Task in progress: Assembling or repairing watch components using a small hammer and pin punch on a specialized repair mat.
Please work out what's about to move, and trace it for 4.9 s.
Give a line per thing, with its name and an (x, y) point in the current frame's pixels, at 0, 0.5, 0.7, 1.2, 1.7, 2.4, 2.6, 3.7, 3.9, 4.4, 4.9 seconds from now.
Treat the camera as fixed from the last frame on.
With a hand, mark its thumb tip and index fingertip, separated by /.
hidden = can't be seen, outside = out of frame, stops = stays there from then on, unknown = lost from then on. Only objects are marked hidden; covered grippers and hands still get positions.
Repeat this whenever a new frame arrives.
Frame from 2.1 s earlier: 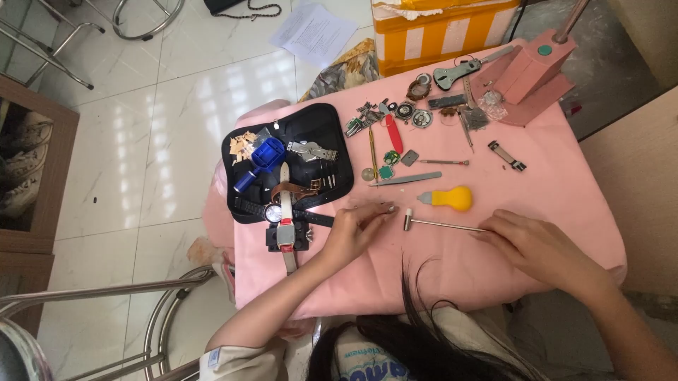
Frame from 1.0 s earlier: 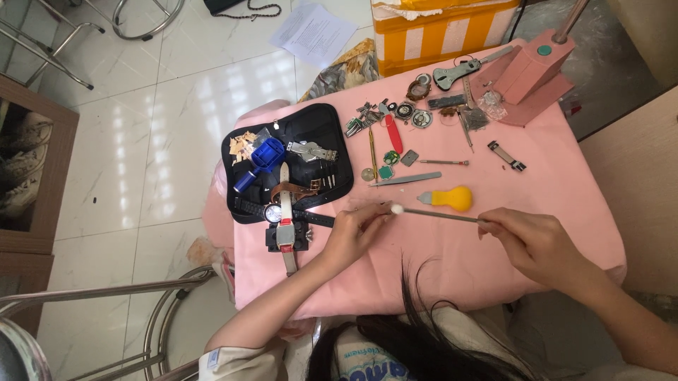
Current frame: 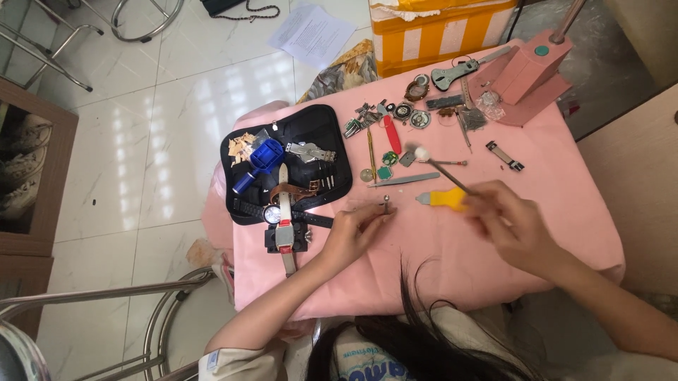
small watchmaker's hammer with white tip: (449, 177) (377, 175) (371, 199) (379, 186) (375, 192) (381, 185) (382, 182) (377, 201) (377, 208) stops
thin metal pin punch: (386, 202) (386, 201) (386, 200) (397, 188) (391, 195) (399, 188) (399, 185) (395, 204) (398, 209) stops
left hand: (385, 217)/(390, 211) (386, 218)/(390, 214) (388, 225)/(392, 210) (374, 231)/(375, 206) (378, 227)/(375, 211) (380, 221)/(375, 209) (380, 221)/(375, 209) (376, 225)/(377, 205) (375, 227)/(380, 205) (375, 223)/(380, 218) (374, 225)/(382, 219)
right hand: (479, 206)/(468, 196) (378, 216)/(384, 195) (387, 205)/(384, 196) (394, 195)/(389, 193) (391, 202)/(383, 198) (393, 196)/(390, 191) (394, 193)/(396, 192) (391, 211)/(394, 208) (394, 216)/(398, 212) stops

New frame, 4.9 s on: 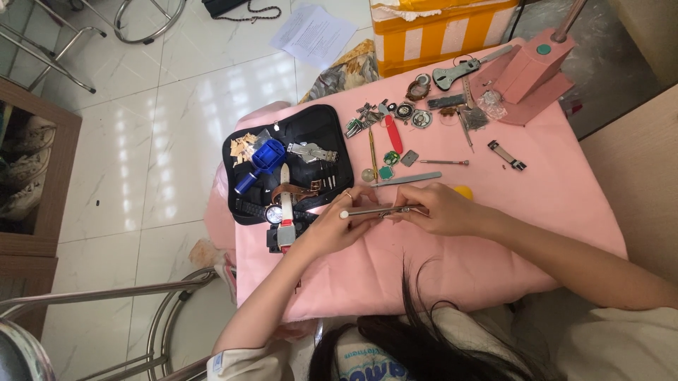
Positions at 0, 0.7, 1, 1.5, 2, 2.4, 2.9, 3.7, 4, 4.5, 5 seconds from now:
small watchmaker's hammer with white tip: (381, 211) (383, 209) (383, 210) (382, 207) (376, 206) (370, 209) (373, 207) (372, 212) (386, 193) (422, 211) (421, 208)
thin metal pin punch: (404, 210) (405, 208) (404, 209) (404, 207) (397, 206) (389, 209) (393, 207) (388, 211) (388, 211) hidden hidden
left hand: (375, 224)/(383, 219) (374, 225)/(386, 213) (380, 237)/(386, 214) (377, 236)/(384, 215) (376, 239)/(378, 221) (380, 240)/(378, 227) (380, 234)/(392, 221) (386, 221)/(394, 219) (389, 219)/(397, 212) (385, 221)/(397, 205) (385, 221)/(393, 202)
right hand: (396, 214)/(400, 212) (400, 214)/(401, 213) (400, 215)/(402, 213) (399, 214)/(401, 212) (393, 212)/(396, 212) (392, 214)/(385, 209) (392, 213)/(393, 212) (389, 218)/(393, 213) (402, 199)/(395, 192) (458, 216)/(450, 204) (458, 215)/(453, 206)

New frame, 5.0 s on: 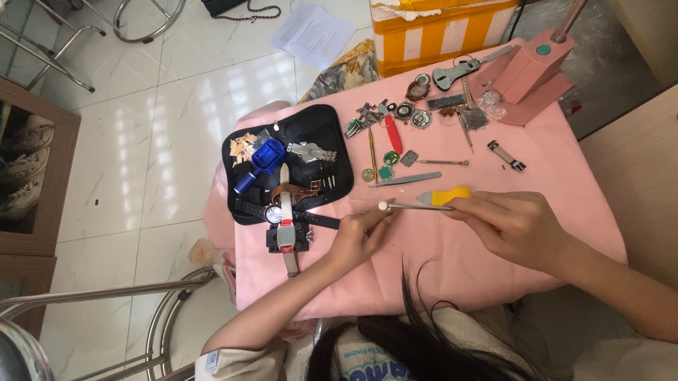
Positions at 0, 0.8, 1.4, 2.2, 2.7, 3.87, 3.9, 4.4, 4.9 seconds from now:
small watchmaker's hammer with white tip: (422, 207) (420, 207) (379, 202) (384, 200) (383, 201) (371, 209) (371, 209) (402, 201) (423, 203)
left hand: (385, 220)/(394, 201) (385, 221)/(394, 202) (387, 221)/(392, 221) (380, 232)/(390, 214) (382, 230)/(391, 217) (383, 225)/(392, 221) (382, 225)/(391, 221) (390, 218)/(401, 210) (385, 219)/(398, 211)
right hand: (458, 215)/(454, 205) (456, 212)/(448, 208) (388, 209)/(388, 201) (394, 205)/(391, 203) (396, 205)/(391, 204) (392, 213)/(386, 210) (392, 213)/(386, 210) (428, 199)/(422, 203) (454, 213)/(446, 203)

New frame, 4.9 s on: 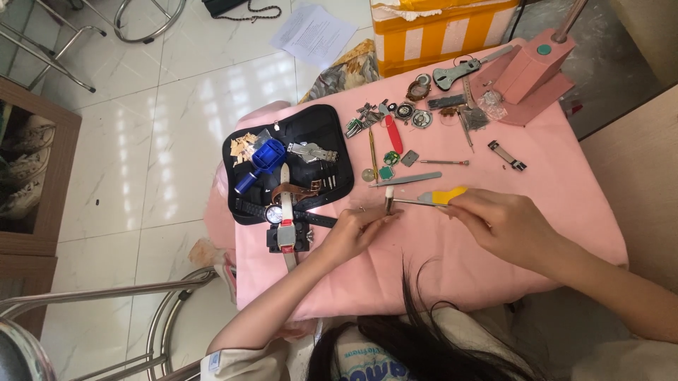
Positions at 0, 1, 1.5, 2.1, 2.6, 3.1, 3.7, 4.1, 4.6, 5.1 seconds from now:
small watchmaker's hammer with white tip: (424, 203) (423, 203) (420, 201) (407, 199) (394, 220) (397, 220) (396, 219) (394, 225) (395, 231) (390, 232)
thin metal pin punch: (389, 211) (390, 212) (390, 210) (393, 210) (397, 214) (410, 214) (407, 213) (409, 218) stops
left hand: (385, 219)/(398, 211) (387, 220)/(399, 209) (394, 218)/(401, 210) (391, 219)/(400, 211) (391, 222)/(396, 217) (384, 224)/(401, 209) (380, 226)/(399, 208) (386, 227)/(400, 209) (380, 229)/(400, 211) (382, 234)/(401, 210)
right hand: (455, 213)/(446, 203) (451, 209)/(450, 203) (443, 205)/(441, 203) (428, 202)/(419, 201) (408, 218)/(397, 210) (411, 218)/(399, 206) (411, 217)/(399, 208) (411, 221)/(400, 215) stops

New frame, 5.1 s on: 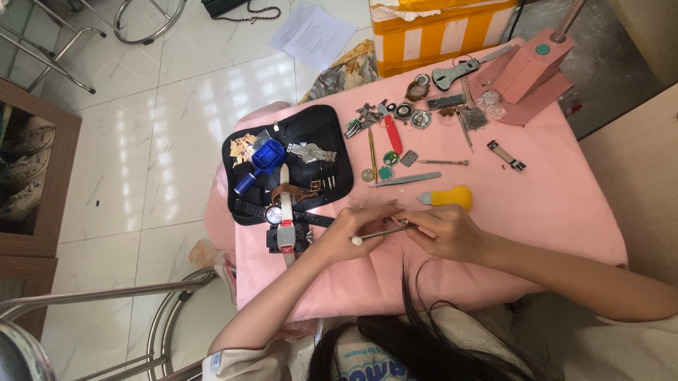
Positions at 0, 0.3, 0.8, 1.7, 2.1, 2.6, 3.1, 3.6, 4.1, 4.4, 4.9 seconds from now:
small watchmaker's hammer with white tip: (390, 232) (389, 234) (414, 216) (439, 218) (431, 220) (431, 214) (424, 218) (393, 221) (395, 235) (393, 241) (393, 244)
thin metal pin punch: (405, 222) (406, 223) (398, 220) (395, 215) hidden hidden hidden hidden (393, 210) stops
left hand: (382, 234)/(401, 210) (388, 227)/(404, 212) (395, 223)/(403, 215) (385, 222)/(399, 216) (386, 222)/(400, 213) stops
right hand: (408, 225)/(401, 219) (406, 227)/(400, 220) (429, 212)/(420, 211) (461, 221)/(456, 217) (453, 224)/(449, 226) (454, 218)/(450, 218) (444, 219)/(442, 223) (409, 213)/(404, 207) (409, 227)/(408, 221) (406, 232)/(405, 226) (403, 235)/(404, 229)

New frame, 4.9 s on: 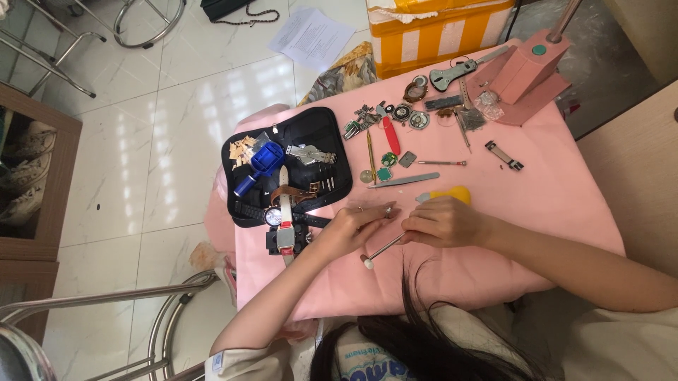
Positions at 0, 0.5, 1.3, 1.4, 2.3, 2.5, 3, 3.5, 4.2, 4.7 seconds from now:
left hand: (388, 220)/(394, 215) (388, 221)/(394, 215) (389, 220)/(393, 216) (389, 220)/(393, 216) (389, 220)/(393, 217) (390, 221)/(392, 217) (389, 221)/(392, 217) (390, 219)/(394, 214) (385, 224)/(387, 222) (371, 232)/(387, 203)
right hand: (401, 236)/(403, 229) (400, 237)/(405, 230) (401, 238)/(404, 232) (400, 237)/(403, 231) (400, 239)/(405, 232) (400, 239)/(405, 232) (400, 238)/(403, 233) (397, 242)/(406, 234) (380, 213)/(372, 201) (390, 212)/(389, 207)

